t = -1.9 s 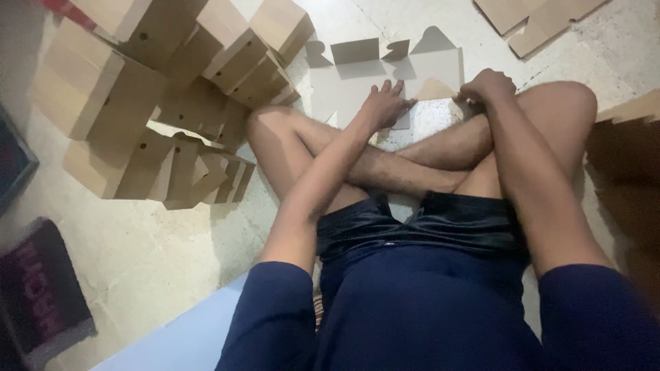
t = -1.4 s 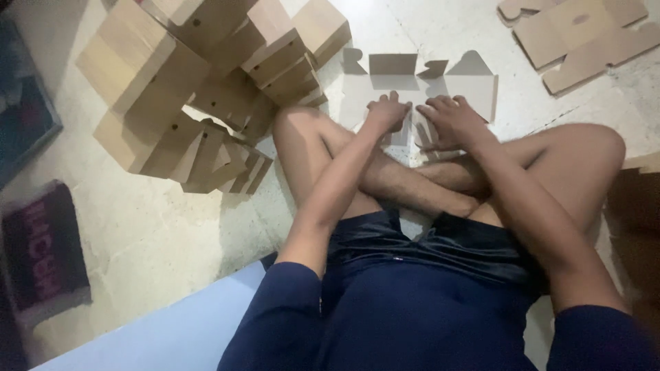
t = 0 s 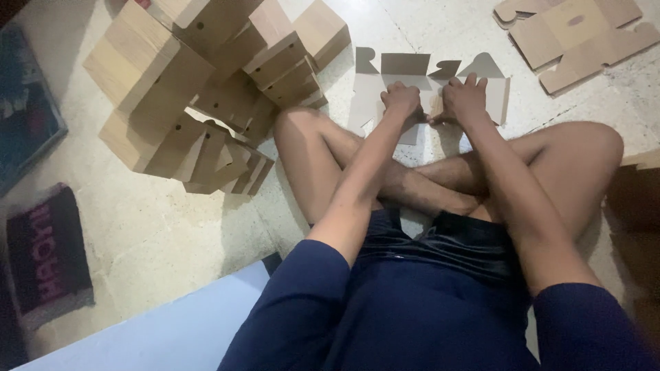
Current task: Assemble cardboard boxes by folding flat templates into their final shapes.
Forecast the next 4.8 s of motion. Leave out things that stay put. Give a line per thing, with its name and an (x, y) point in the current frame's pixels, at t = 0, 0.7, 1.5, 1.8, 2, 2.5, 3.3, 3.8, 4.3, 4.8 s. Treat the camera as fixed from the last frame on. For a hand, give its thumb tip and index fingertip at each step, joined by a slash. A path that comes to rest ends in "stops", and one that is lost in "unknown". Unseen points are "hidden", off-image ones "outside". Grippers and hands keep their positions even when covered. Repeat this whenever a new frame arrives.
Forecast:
brown cardboard box template: (431, 95) (429, 98) (427, 94) (429, 96) (438, 96) (445, 100) (450, 98) (450, 91) stops
left hand: (419, 100)/(414, 102) (422, 115)/(413, 105) (382, 121)/(394, 106) (387, 121)/(404, 106) (393, 127)/(413, 114) (382, 113)/(392, 109) (387, 108)/(398, 103) (405, 107)/(400, 100) (411, 124)/(407, 85) (405, 122)/(405, 83)
right hand: (438, 117)/(450, 98) (442, 110)/(441, 101) (431, 120)/(437, 110) (436, 120)/(438, 112) (444, 128)/(447, 118) (411, 156)/(419, 118) (417, 155)/(395, 147) (428, 109)/(435, 106) (418, 152)/(414, 120) (445, 149)/(428, 120)

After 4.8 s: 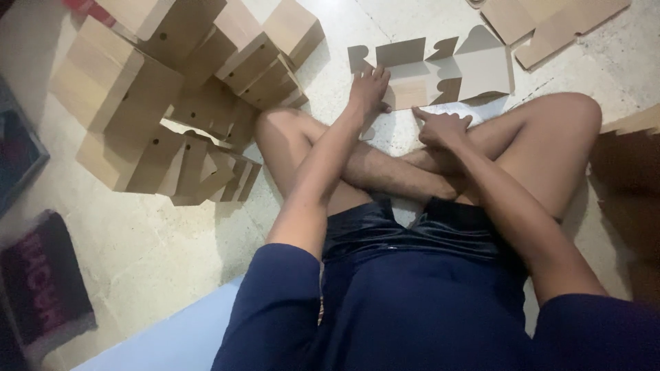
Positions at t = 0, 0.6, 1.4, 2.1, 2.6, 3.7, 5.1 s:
brown cardboard box template: (431, 75) (420, 70) (385, 65) (376, 59) (376, 55) (385, 67) (391, 68)
left hand: (389, 112)/(385, 73) (365, 102)/(376, 86) (399, 113)/(405, 101) (400, 100)/(403, 89) (409, 107)/(404, 78) (399, 105)/(424, 80) (359, 107)/(386, 76)
right hand: (431, 135)/(411, 108) (433, 128)/(423, 102) (464, 93)/(473, 96) (429, 124)/(426, 113) (436, 113)/(424, 99) (443, 126)/(421, 96) (438, 105)/(426, 92)

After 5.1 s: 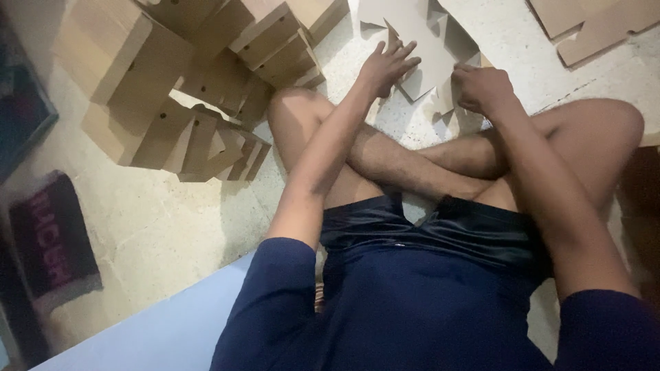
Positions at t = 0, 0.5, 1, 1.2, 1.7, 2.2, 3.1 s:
brown cardboard box template: (425, 49) (432, 59) (458, 56) (460, 61) (454, 65) (452, 62) (454, 50)
left hand: (385, 89)/(419, 59) (415, 71)/(428, 54) (437, 79)/(461, 53) (440, 73)/(461, 44) (428, 67)/(451, 43) (430, 69)/(449, 51) (430, 55)/(460, 42)
right hand: (472, 95)/(460, 79) (441, 67)/(445, 66) (468, 68)/(476, 68) (464, 77)/(471, 73) (461, 62)/(460, 73) (494, 51)/(486, 49) (496, 37)/(495, 34)

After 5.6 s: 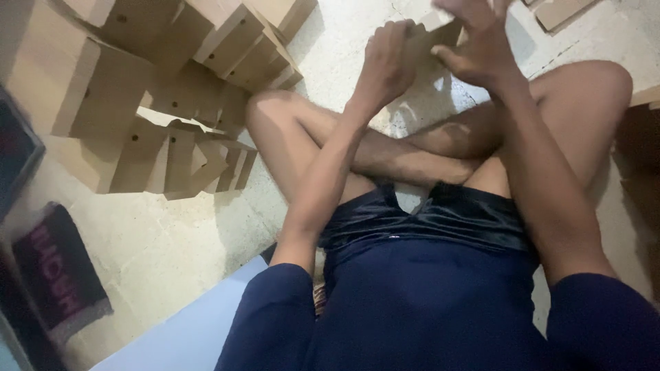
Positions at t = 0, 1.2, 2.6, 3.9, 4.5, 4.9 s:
left hand: (401, 63)/(410, 31) (395, 45)/(390, 37) (411, 75)/(424, 41) (402, 55)/(411, 34) (398, 52)/(405, 36) (401, 66)/(406, 25)

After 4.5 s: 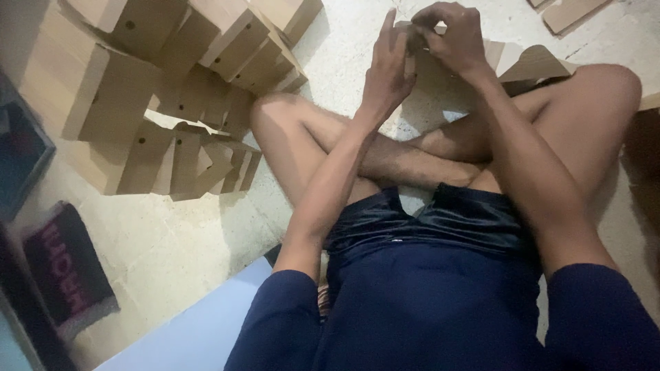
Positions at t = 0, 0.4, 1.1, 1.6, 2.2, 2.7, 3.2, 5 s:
brown cardboard box template: (433, 49) (435, 47) (427, 51) (409, 28) (407, 58) (409, 59) (413, 57) (432, 42)
left hand: (403, 58)/(410, 42) (406, 72)/(411, 31) (403, 71)/(388, 31) (410, 42)/(386, 19) (410, 50)/(366, 26) (413, 54)/(371, 18) (404, 58)/(377, 22) (417, 80)/(405, 31)
right hand: (419, 26)/(412, 19) (411, 24)/(409, 20) (425, 32)/(431, 17) (423, 36)/(429, 31) (418, 27)/(420, 28) (417, 29)/(420, 34) (419, 30)/(419, 28) (481, 18)/outside

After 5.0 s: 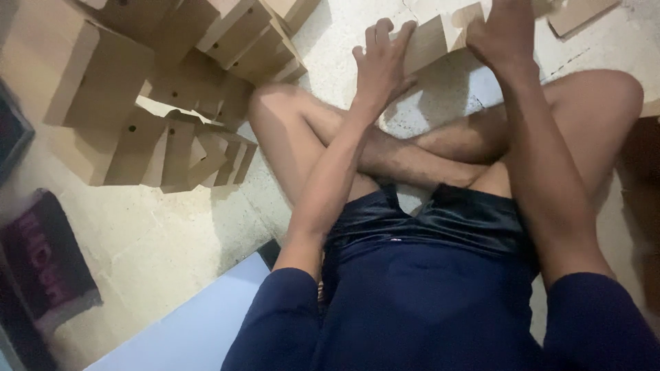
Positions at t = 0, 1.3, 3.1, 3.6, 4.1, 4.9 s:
brown cardboard box template: (435, 41) (452, 54) (452, 51) (446, 48) (433, 28) (453, 7)
left hand: (418, 79)/(409, 28) (433, 79)/(450, 18) (435, 65)/(443, 33) (437, 71)/(440, 39) (429, 45)/(431, 15) (448, 44)/outside
right hand: (487, 20)/outside (467, 36)/(494, 32) unknown

